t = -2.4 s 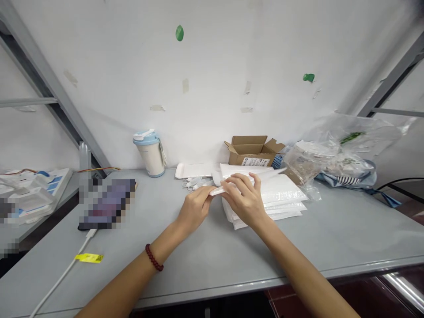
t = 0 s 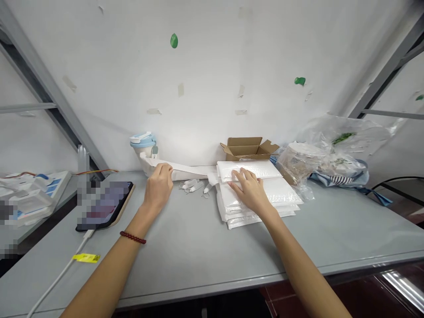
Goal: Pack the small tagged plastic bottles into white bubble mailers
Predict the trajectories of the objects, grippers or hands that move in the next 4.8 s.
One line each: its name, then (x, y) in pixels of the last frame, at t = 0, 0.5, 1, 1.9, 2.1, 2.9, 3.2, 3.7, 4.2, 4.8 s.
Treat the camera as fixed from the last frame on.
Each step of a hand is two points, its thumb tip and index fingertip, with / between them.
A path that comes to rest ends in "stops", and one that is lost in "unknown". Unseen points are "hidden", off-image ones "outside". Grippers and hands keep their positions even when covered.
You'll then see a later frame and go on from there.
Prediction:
white bubble mailer: (180, 170) (196, 166) (224, 180) (234, 188) (242, 183) (251, 183) (241, 185) (249, 184) stops
small tagged plastic bottle: hidden hidden hidden hidden (192, 182) (191, 172) (204, 186) hidden hidden hidden
small tagged plastic bottle: (207, 189) (207, 189) (207, 189) (207, 189) (207, 189) (207, 189) (207, 189) (207, 189) (200, 187) (190, 177)
left hand: (171, 171)/(175, 172) (184, 178)/(188, 178) (195, 183)/(198, 178) (204, 188)/(205, 190) (188, 179)/(188, 182) (183, 177)/(183, 181) (201, 188)/(205, 188) (206, 200)/(210, 196) (202, 196)/(198, 197) (189, 179)/(189, 181)
right hand: (231, 182)/(232, 175) (224, 186)/(221, 167) (236, 187)/(220, 173) (225, 195)/(214, 176) (231, 186)/(227, 168) (235, 184)/(233, 166) (228, 190)/(221, 174) (237, 182)/(234, 167) (237, 184)/(233, 168) (234, 185)/(230, 170)

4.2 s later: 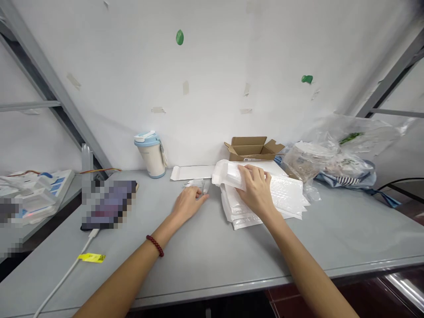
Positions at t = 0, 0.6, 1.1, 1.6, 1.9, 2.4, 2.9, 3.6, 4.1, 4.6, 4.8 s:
white bubble mailer: (256, 184) (253, 183) (246, 188) (229, 180) (232, 181) (233, 186) (242, 183) (258, 181) (259, 185) stops
small tagged plastic bottle: (206, 186) (197, 176) hidden hidden hidden hidden hidden hidden hidden hidden hidden
left hand: (207, 195)/(202, 196) (195, 178)/(194, 181) (213, 192)/(216, 205) (203, 182)/(206, 186) (212, 190)/(216, 191) (204, 182)/(205, 188) (211, 194)/(216, 187) (229, 187)/(224, 188) (206, 183)/(211, 182) (177, 187)/(185, 179) (175, 183)/(182, 174)
right hand: (243, 184)/(239, 168) (240, 185)/(236, 170) (225, 195)/(217, 186) (232, 190)/(218, 178) (230, 193)/(213, 184) (236, 197)/(218, 180) (234, 195)/(219, 181) (233, 183)/(231, 175) (229, 184)/(229, 178) (225, 188)/(224, 180) (224, 188)/(224, 180)

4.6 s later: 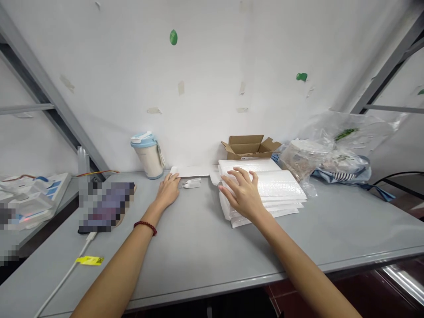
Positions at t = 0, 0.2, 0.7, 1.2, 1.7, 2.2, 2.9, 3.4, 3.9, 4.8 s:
white bubble mailer: (194, 171) (192, 170) (172, 152) (234, 177) (228, 178) (238, 189) (243, 185) (245, 185) (240, 186) (238, 187)
left hand: (175, 187)/(183, 180) (173, 184)/(180, 175) (154, 165)/(159, 152) (213, 201)/(223, 191) (200, 177)/(203, 179) (211, 188)/(212, 193) (185, 187)/(185, 184) (182, 181)/(183, 186) (194, 179)/(194, 182) (188, 188)/(190, 184)
right hand: (222, 187)/(222, 179) (221, 187)/(222, 179) (227, 183)/(228, 168) (241, 181)/(227, 170) (233, 187)/(220, 177) (219, 208)/(213, 177) (225, 189)/(228, 165) (224, 190)/(227, 167) (224, 192)/(223, 170) (221, 199)/(209, 179)

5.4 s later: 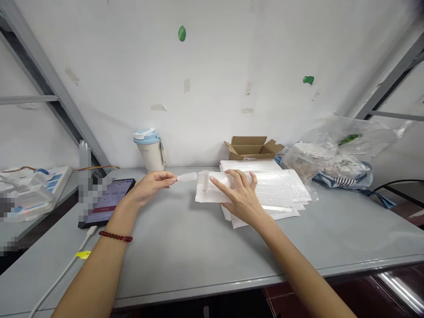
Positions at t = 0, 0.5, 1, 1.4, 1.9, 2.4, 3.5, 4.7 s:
white bubble mailer: (243, 188) (245, 191) (243, 190) (243, 192) (242, 193) (237, 189) (240, 186) (261, 161)
small tagged plastic bottle: (187, 178) (203, 182) (203, 184) hidden hidden hidden hidden hidden
left hand: (177, 180)/(179, 182) (198, 182)/(198, 184) (201, 180)/(199, 178) (210, 192)/(212, 190) (216, 203)/(216, 199) (212, 204)/(214, 200) (200, 176)/(199, 191) (225, 165)/(220, 174)
right hand: (222, 198)/(211, 179) (221, 195)/(212, 178) (222, 195)/(212, 179) (223, 196)/(209, 180) (227, 200)/(206, 185) (230, 194)/(227, 169) (231, 191)/(218, 185) (259, 172)/(269, 153)

